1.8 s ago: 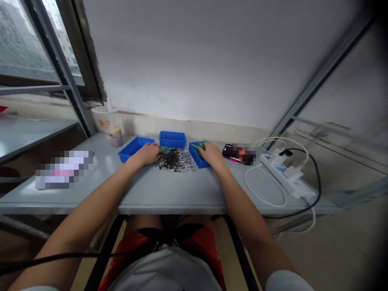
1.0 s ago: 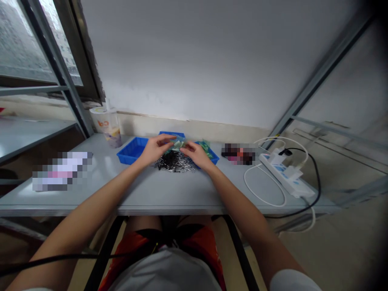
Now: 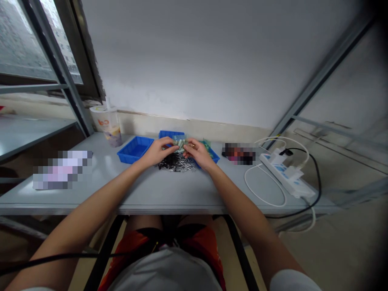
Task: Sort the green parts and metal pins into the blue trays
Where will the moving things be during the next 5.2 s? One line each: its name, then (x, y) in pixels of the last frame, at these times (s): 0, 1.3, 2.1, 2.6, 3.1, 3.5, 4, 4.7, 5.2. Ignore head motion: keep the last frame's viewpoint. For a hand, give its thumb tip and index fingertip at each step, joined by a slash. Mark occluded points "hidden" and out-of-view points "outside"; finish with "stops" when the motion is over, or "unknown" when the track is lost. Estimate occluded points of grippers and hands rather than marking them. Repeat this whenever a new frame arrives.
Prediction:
small clear bag of green parts: (180, 145) (181, 145) (182, 148) (184, 151) (180, 147) (181, 145) (180, 145) (179, 145) (199, 148)
left hand: (178, 147)/(178, 148) (178, 145)/(178, 149) (181, 150)/(178, 152) (182, 151)/(177, 158) (176, 145)/(173, 154) (178, 145)/(175, 150) (179, 146)/(177, 149) (175, 144)/(175, 143) (159, 154)/(161, 155)
right hand: (183, 146)/(183, 144) (185, 145)/(185, 143) (186, 144)/(189, 151) (189, 142)/(192, 152) (182, 148)/(186, 152) (185, 144)/(188, 151) (183, 145)/(187, 148) (183, 146)/(182, 148) (200, 146)/(200, 146)

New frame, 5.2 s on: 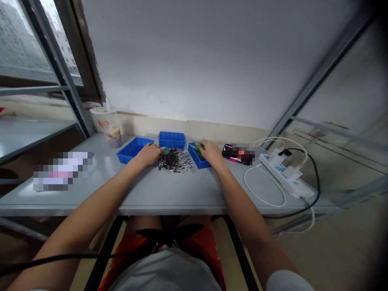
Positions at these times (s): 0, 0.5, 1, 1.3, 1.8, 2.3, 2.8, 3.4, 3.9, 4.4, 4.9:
small clear bag of green parts: (166, 150) (166, 151) (165, 150) (165, 146) (172, 148) (174, 147) (176, 150) (180, 147) stops
left hand: (159, 155)/(161, 156) (158, 154)/(162, 155) (160, 148)/(161, 148) (160, 141)/(164, 137) (167, 144)/(171, 141) (168, 144)/(172, 141) (170, 143)/(171, 140) (177, 146)/(176, 136) (179, 149)/(178, 143) (178, 151)/(176, 147) (178, 149)/(179, 142)
right hand: (200, 147)/(200, 147) (195, 150)/(196, 151) (193, 149)/(196, 152) (193, 148)/(197, 151) (199, 147)/(199, 147) (202, 150)/(199, 147) (182, 148)/(178, 146) (183, 147)/(185, 140) (183, 148)/(183, 141) (182, 149)/(183, 146) (183, 149)/(185, 149)

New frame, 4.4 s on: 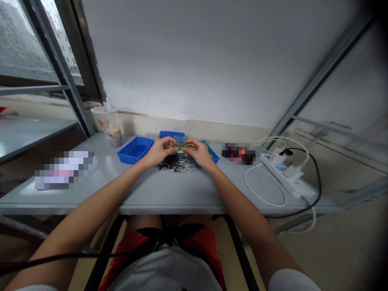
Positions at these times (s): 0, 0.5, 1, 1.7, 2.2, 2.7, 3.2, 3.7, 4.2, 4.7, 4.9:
small clear bag of green parts: (180, 145) (180, 145) (179, 145) (180, 145) (181, 145) (183, 144) (180, 143) (206, 145) hidden hidden hidden
left hand: (178, 150)/(176, 146) (178, 149)/(180, 141) (178, 148)/(177, 149) (178, 147)/(179, 144) (176, 147)/(175, 146) (179, 147)/(181, 144) (176, 145)/(175, 146) (162, 153)/(163, 152) (155, 162)/(158, 164) (160, 160)/(164, 163) (162, 160)/(164, 162)
right hand: (182, 149)/(183, 145) (183, 148)/(185, 148) (182, 148)/(182, 146) (183, 147)/(184, 144) (185, 146)/(185, 144) (182, 146)/(180, 144) (183, 146)/(185, 151) (205, 142)/(205, 141) (172, 159)/(175, 149) (170, 163)/(172, 153) (173, 161)/(170, 153)

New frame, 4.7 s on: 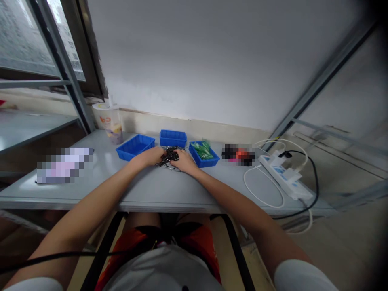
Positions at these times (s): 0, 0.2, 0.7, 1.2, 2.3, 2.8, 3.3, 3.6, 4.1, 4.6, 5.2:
left hand: (161, 159)/(164, 162) (163, 159)/(165, 161) (164, 158)/(165, 158) (168, 164)/(171, 154) (164, 156)/(168, 154) (164, 157)/(170, 157) (167, 156)/(173, 153) (168, 153)/(173, 152) (168, 154)/(172, 149) (160, 160)/(163, 157) (162, 155)/(165, 151)
right hand: (171, 161)/(173, 152) (173, 160)/(171, 152) (175, 164)/(172, 149) (176, 164)/(172, 151) (171, 161)/(173, 152) (180, 154)/(175, 150) (172, 162)/(176, 150) (172, 160)/(176, 154) (177, 159)/(173, 153) (188, 160)/(185, 162) (185, 159)/(180, 160)

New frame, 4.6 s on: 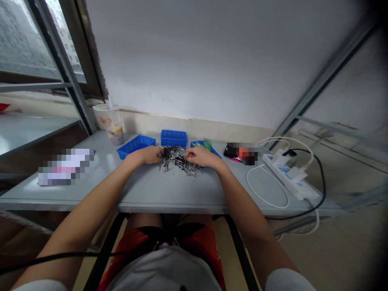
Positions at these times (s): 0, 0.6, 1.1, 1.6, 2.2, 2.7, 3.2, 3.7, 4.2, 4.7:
left hand: (161, 160)/(164, 157) (163, 155)/(166, 151) (170, 160)/(167, 154) (171, 161)/(170, 151) (162, 164)/(166, 154) (168, 163)/(172, 152) (171, 161)/(172, 152) (160, 156)/(171, 153) (159, 158)/(169, 151) unknown
right hand: (189, 160)/(186, 161) (186, 159)/(181, 160) (181, 158)/(181, 158) (185, 154)/(180, 152) (199, 172)/(193, 165) (198, 167)/(196, 164) (190, 162)/(185, 159) (200, 176)/(197, 176) (194, 164)/(191, 158) (189, 164)/(185, 158)

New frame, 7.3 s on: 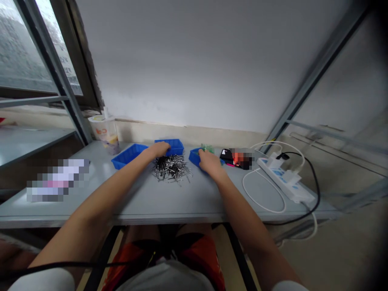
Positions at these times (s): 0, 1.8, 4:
blue tray with green parts: (205, 159) (167, 143) (170, 146)
empty blue tray: (169, 147) (210, 170) (210, 170)
left hand: (166, 151)/(169, 152) (179, 160)/(178, 158) (165, 153)/(167, 148)
right hand: (204, 160)/(200, 155) (173, 147)/(168, 144) unknown

